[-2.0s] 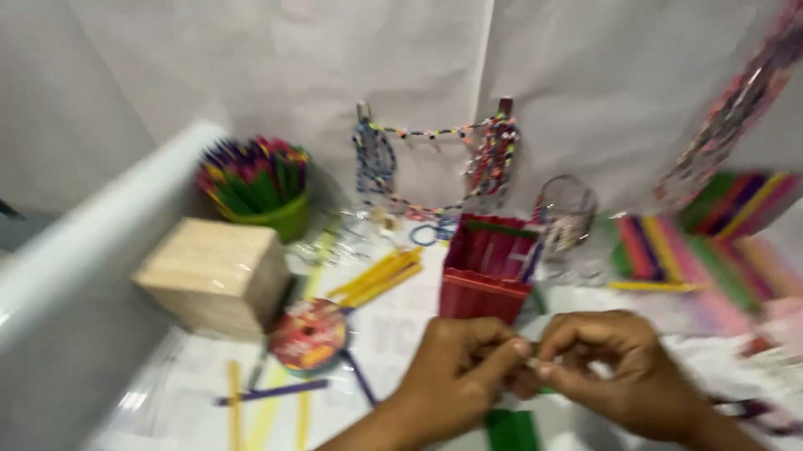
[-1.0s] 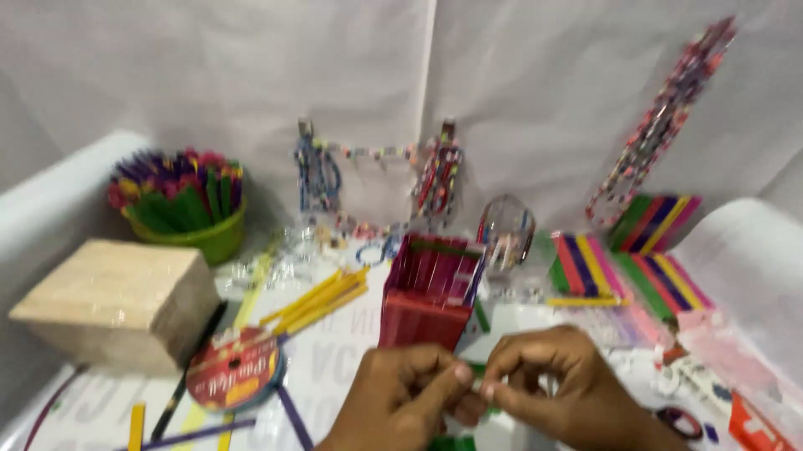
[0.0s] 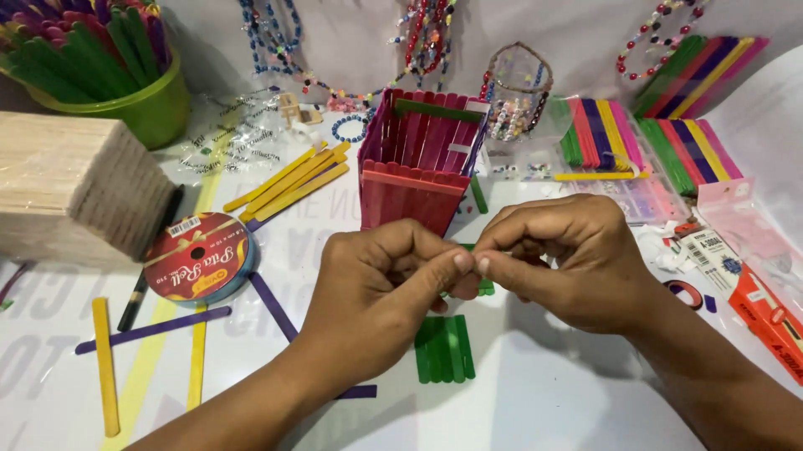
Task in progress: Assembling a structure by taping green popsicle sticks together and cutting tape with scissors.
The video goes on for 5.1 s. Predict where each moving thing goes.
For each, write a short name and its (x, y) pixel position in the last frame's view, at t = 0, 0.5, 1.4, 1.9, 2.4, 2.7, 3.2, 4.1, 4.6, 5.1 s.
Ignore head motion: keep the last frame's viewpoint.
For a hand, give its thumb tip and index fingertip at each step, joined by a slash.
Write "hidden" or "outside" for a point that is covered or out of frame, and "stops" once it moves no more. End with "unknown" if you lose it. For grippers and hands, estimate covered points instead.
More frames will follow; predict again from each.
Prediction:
short green popsicle stick: (473, 257) (469, 249) (483, 256) (471, 257) (477, 251) (473, 250) (480, 257) (476, 257) (478, 267) (467, 272)
left hand: (465, 259)/(464, 276) (451, 245)/(459, 264) (465, 263)/(479, 267) (470, 268)/(460, 253) (459, 259)/(472, 270) (432, 236)/(461, 260) (461, 256)/(474, 271) (462, 258)/(461, 265) (473, 268)/(475, 268) (481, 275)/(479, 279)
right hand: (474, 264)/(473, 264) (486, 248)/(474, 249) (498, 253)/(478, 249) (481, 263)/(484, 266) (516, 258)/(482, 240) (499, 242)/(493, 247) (517, 253)/(480, 251) (483, 264)/(479, 255) (515, 269)/(485, 265) (506, 282)/(489, 268)

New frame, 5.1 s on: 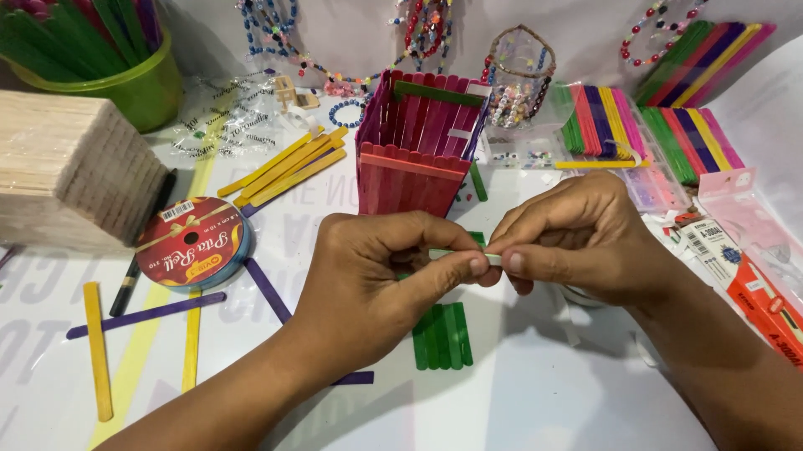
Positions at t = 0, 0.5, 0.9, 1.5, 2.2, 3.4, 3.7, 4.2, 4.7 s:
short green popsicle stick: (467, 257) (474, 251) (479, 244) (479, 254) (486, 260) (482, 248) (477, 252) (483, 249) (480, 265)
white tape backing strip: (469, 256) (479, 249) (485, 242) (481, 250) (488, 258) (483, 246) (477, 251) (484, 246) hidden
left hand: (482, 259)/(480, 264) (478, 256)/(471, 254) (478, 258)/(475, 246) (477, 269)/(469, 270) (479, 274)/(471, 278) (482, 268)/(473, 278) (479, 266)/(471, 277) (481, 266)/(474, 274) (476, 274)/(460, 301)
right hand: (506, 267)/(490, 253) (484, 254)/(484, 246) (489, 249)/(490, 238) (491, 242)/(488, 239) (513, 248)/(493, 253) (496, 250)/(466, 242) (489, 243)/(466, 241) (508, 239)/(471, 232) (488, 252)/(491, 260)

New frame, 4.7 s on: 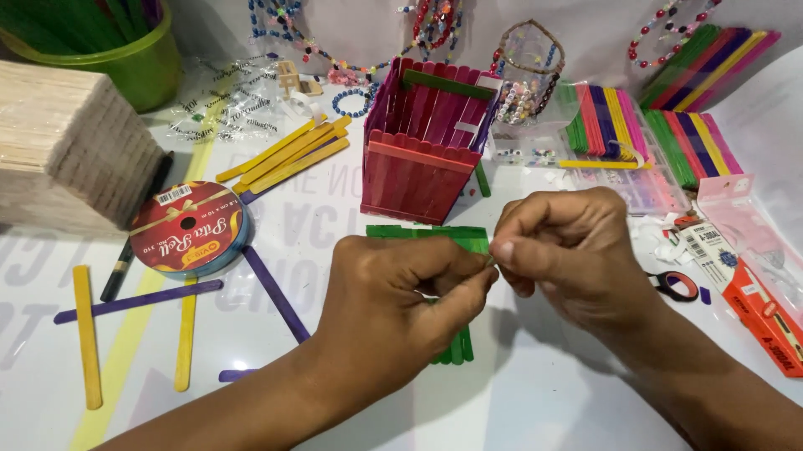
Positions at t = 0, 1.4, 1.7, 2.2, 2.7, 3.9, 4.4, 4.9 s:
short green popsicle stick: (491, 261) (490, 245) (490, 249) (501, 237) (488, 240) (502, 258) (489, 246) (487, 241)
white tape backing strip: hidden (491, 242) (492, 246) (504, 232) (495, 231) (504, 246) (494, 233) (496, 240)
left hand: (487, 269)/(470, 296) (486, 258)/(482, 269) (484, 263)/(476, 277) (490, 268)/(492, 252) (484, 261)/(481, 229) (482, 263)/(490, 252) (482, 258)/(485, 235) (466, 251)/(474, 235)
right hand: (498, 248)/(500, 256) (501, 243)/(486, 237) (493, 254)/(480, 243) (501, 248)/(487, 228) (489, 244)/(512, 235) (508, 250)/(510, 251) (494, 253)/(501, 241) (494, 245)/(499, 249)

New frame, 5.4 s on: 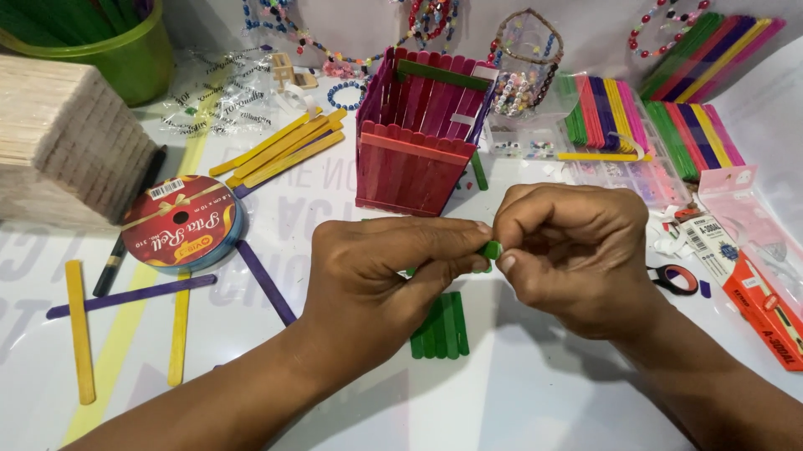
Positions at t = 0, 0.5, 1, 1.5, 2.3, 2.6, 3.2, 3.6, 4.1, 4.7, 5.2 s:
short green popsicle stick: (491, 251) (487, 254) (480, 238) (476, 232) (450, 210) (454, 217) (462, 221) (487, 207) (481, 222) (472, 234) (471, 248)
white tape backing strip: (494, 242) (496, 250) (496, 245) (484, 237) (511, 231) stops
left hand: (473, 256)/(480, 237) (480, 267)/(485, 239) (477, 267)/(478, 238) (477, 263)/(472, 236) (447, 211)/(454, 193) (452, 220)/(456, 194) (456, 214)/(460, 201) (470, 224)/(464, 166) (446, 220)/(452, 206) (440, 235)/(446, 227) (452, 252)/(449, 245)
right hand: (497, 254)/(502, 259) (494, 248)/(503, 261) (512, 249)/(518, 253) (499, 246)/(499, 237) (574, 217)/(576, 210) (571, 199)/(570, 198) (471, 240)/(495, 237) (512, 223)/(522, 215) (498, 239)/(505, 217) (482, 241)/(492, 234) (484, 260)/(492, 241)

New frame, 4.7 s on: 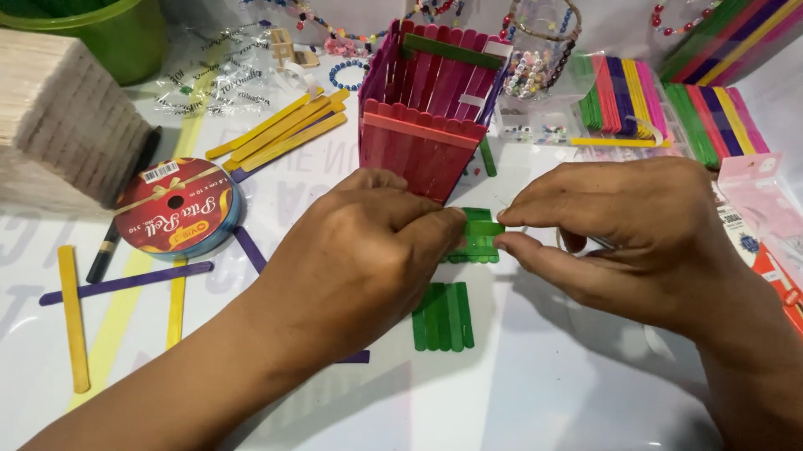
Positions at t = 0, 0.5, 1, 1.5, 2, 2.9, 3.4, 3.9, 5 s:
short green popsicle stick: (483, 228) (482, 243) (511, 196) (496, 199) (472, 242) (447, 282) (445, 291) stops
left hand: (448, 229)/(455, 220) (462, 247)/(458, 239) (447, 225)/(455, 201) (455, 169)/(431, 169) (391, 354)/(375, 341) (423, 285)/(422, 271) (423, 282)/(418, 280) (421, 283)/(417, 286) (415, 283)/(414, 284)
right hand: (494, 236)/(505, 229) (496, 256)/(505, 236) (532, 207)/(532, 188) (521, 213)/(518, 193) (494, 258)/(487, 243) (473, 302)/(467, 283) (467, 315)/(461, 289) (478, 321)/(473, 301) (477, 314)/(470, 301)

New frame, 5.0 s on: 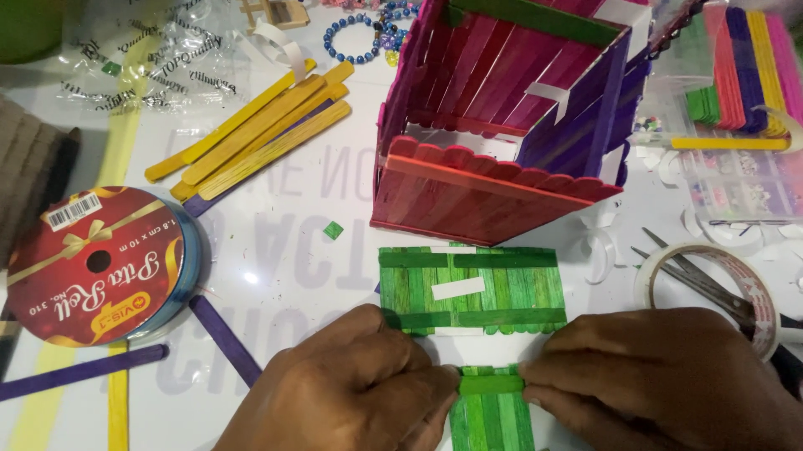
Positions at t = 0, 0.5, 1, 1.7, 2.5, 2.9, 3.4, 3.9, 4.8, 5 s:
left hand: (456, 381)/(453, 379) (439, 375)/(452, 368) (444, 375)/(452, 370) (445, 376)/(451, 373) (443, 374)/(449, 375) (443, 366)/(442, 373) (446, 373)/(439, 381) (442, 387)/(430, 404) (447, 389)/(427, 413) (447, 393)/(434, 407)
right hand: (535, 399)/(524, 377) (535, 397)/(518, 377) (534, 397)/(523, 381) (532, 403)/(518, 379) (535, 399)/(516, 381) (540, 402)/(513, 380) (549, 402)/(516, 383) (525, 392)/(524, 401) (563, 404)/(511, 374) (545, 403)/(511, 374)

